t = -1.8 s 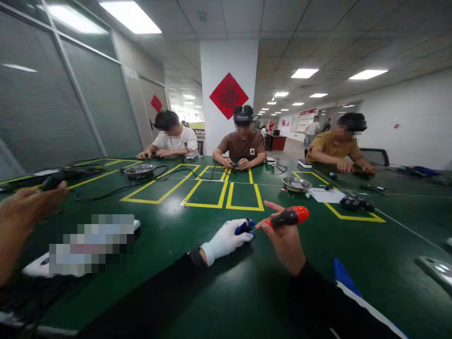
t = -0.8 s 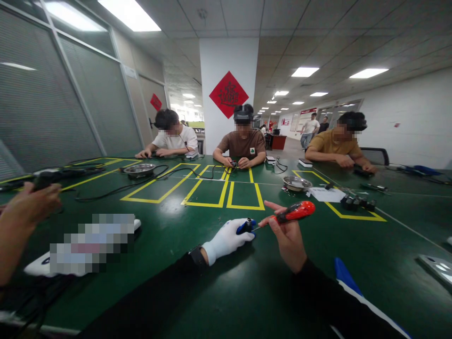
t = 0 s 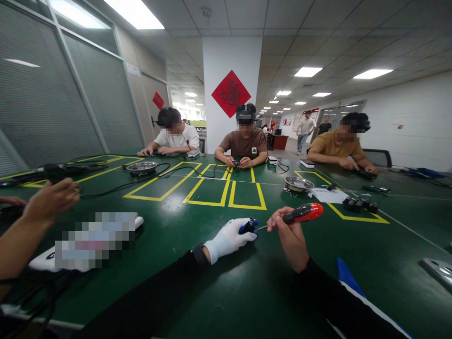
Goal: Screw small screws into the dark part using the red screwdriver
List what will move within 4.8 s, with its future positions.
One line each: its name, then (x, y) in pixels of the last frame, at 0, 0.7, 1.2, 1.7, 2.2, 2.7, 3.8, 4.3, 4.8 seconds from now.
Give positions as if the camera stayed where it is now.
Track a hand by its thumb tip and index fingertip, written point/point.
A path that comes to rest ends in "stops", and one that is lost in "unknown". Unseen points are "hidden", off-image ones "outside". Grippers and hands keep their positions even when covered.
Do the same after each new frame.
red and black screwdriver: (294, 216) (292, 215) (293, 216) (293, 222) (296, 222) (297, 222) (282, 216) (263, 219) (258, 218)
left hand: (256, 236)/(255, 232) (256, 235)/(255, 232) (256, 236)/(256, 232) (256, 235)/(255, 234) (255, 240)/(255, 226) (256, 234)/(255, 227) (252, 241)/(254, 213) (223, 208)/(222, 204) (224, 214)/(223, 206)
right hand: (279, 217)/(281, 213) (278, 220)/(278, 208) (276, 219)/(280, 212) (276, 222)/(274, 223) (276, 221)/(274, 223) (280, 220)/(278, 223) (275, 214)/(281, 210) (267, 219)/(270, 213) (265, 219)/(266, 213)

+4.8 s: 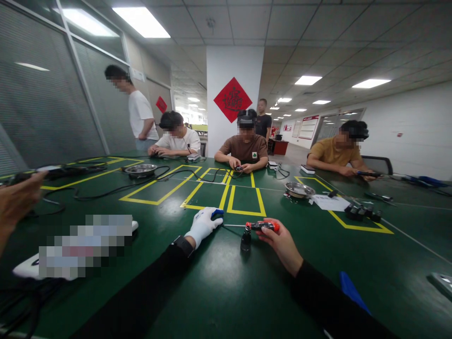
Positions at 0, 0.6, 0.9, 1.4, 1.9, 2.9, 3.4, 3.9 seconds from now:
red and black screwdriver: (257, 226) (264, 226) (267, 225) (267, 223) (267, 223) (265, 231) (266, 243) (262, 244)
left hand: (222, 220)/(221, 212) (223, 222)/(222, 216) (224, 224)/(221, 223) (224, 212)/(224, 219) (230, 219)/(231, 222) (236, 218)/(235, 218) (256, 255)/(255, 243) (257, 255)/(255, 244)
right hand: (264, 227)/(266, 220) (274, 224)/(276, 221) (277, 223)/(279, 221) (280, 223)/(281, 221) (279, 223)/(280, 220) (265, 232)/(262, 228) (258, 252)/(249, 246) (256, 250)/(251, 250)

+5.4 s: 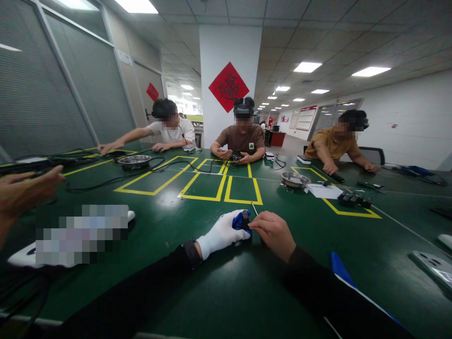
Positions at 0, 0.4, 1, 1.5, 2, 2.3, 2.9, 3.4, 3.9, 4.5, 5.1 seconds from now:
red and black screwdriver: (262, 227) (260, 230) (259, 226) (257, 221) (263, 238) (261, 234) (263, 239) (263, 212) (290, 201) (290, 213) (286, 212)
left hand: (250, 235)/(249, 214) (249, 236)/(250, 213) (250, 236)/(251, 213) (249, 237)/(251, 215) (248, 235)/(252, 212) (248, 233)/(247, 205) (252, 234)/(247, 202) (206, 192)/(218, 193) (252, 235)/(246, 199) (249, 233)/(250, 212) (249, 232)/(250, 214)
right hand: (253, 227)/(249, 228) (253, 226)/(250, 228) (252, 227)/(250, 229) (252, 228)/(248, 230) (259, 219)/(255, 218) (267, 228)/(253, 225) (269, 229)/(259, 230) (264, 217)/(260, 209) (278, 210)/(275, 205) (272, 220)/(269, 212) (269, 220)/(266, 213)

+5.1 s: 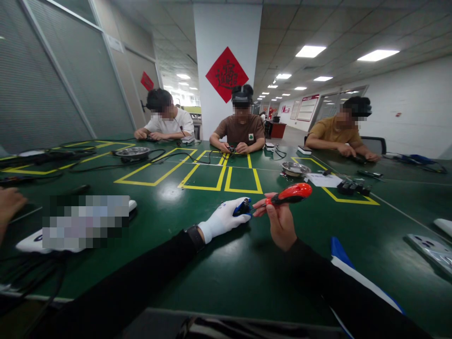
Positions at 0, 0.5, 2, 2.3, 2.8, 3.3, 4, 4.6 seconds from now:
red and black screwdriver: (285, 197) (284, 195) (284, 185) (286, 191) (283, 200) (287, 199) (290, 199) (292, 196)
left hand: (249, 217)/(250, 201) (250, 215)/(249, 210) (249, 216)/(249, 204) (249, 217)/(249, 204) (249, 221)/(250, 203) (250, 220)/(251, 204) (250, 216)/(248, 214) (250, 216)/(249, 209)
right hand: (269, 205)/(266, 198) (267, 205)/(266, 198) (274, 197)/(271, 188) (268, 200)/(275, 195) (266, 209)/(263, 201) (271, 206)/(267, 200) (272, 201)/(273, 200) (271, 198)/(278, 196)

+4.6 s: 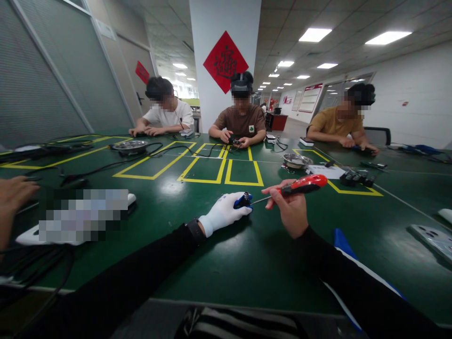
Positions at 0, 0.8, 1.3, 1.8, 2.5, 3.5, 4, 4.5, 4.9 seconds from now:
red and black screwdriver: (295, 187) (291, 185) (292, 184) (284, 181) (288, 183) (287, 190) (290, 186) (292, 187) (286, 180)
right hand: (273, 189)/(280, 188) (273, 195)/(274, 184) (272, 191)/(277, 188) (270, 195)/(272, 182) (273, 194)/(274, 182) (266, 195)/(268, 194) (268, 192)/(271, 192) (270, 192)/(273, 193) (275, 191)/(276, 178)

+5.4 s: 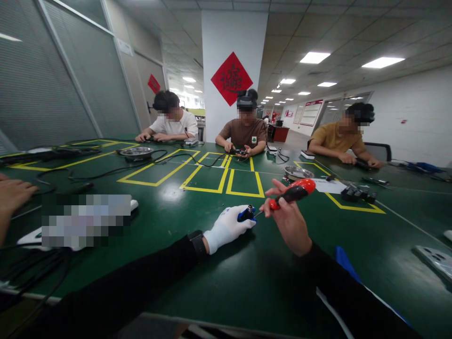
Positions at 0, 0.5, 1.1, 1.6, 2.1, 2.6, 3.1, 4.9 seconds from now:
red and black screwdriver: (289, 196) (273, 186) (257, 175) (269, 180) (281, 193) (302, 194) (278, 203) (275, 202)
small dark plastic part: (249, 214) (249, 214) (246, 213) (248, 212) (247, 213) (249, 213) (247, 214) (184, 187)
left hand: (256, 222)/(255, 217) (255, 221)/(253, 217) (253, 220)/(250, 217) (254, 220)/(250, 219) (253, 221)/(252, 218) (254, 222)/(254, 211) (251, 224)/(247, 202) (186, 180)/(190, 179)
right hand: (281, 197)/(275, 185) (265, 196)/(260, 190) (246, 183)/(249, 184) (256, 188)/(256, 182) (260, 202)/(263, 199) (294, 195)/(283, 196) (277, 196)/(276, 209) (275, 197)/(273, 209)

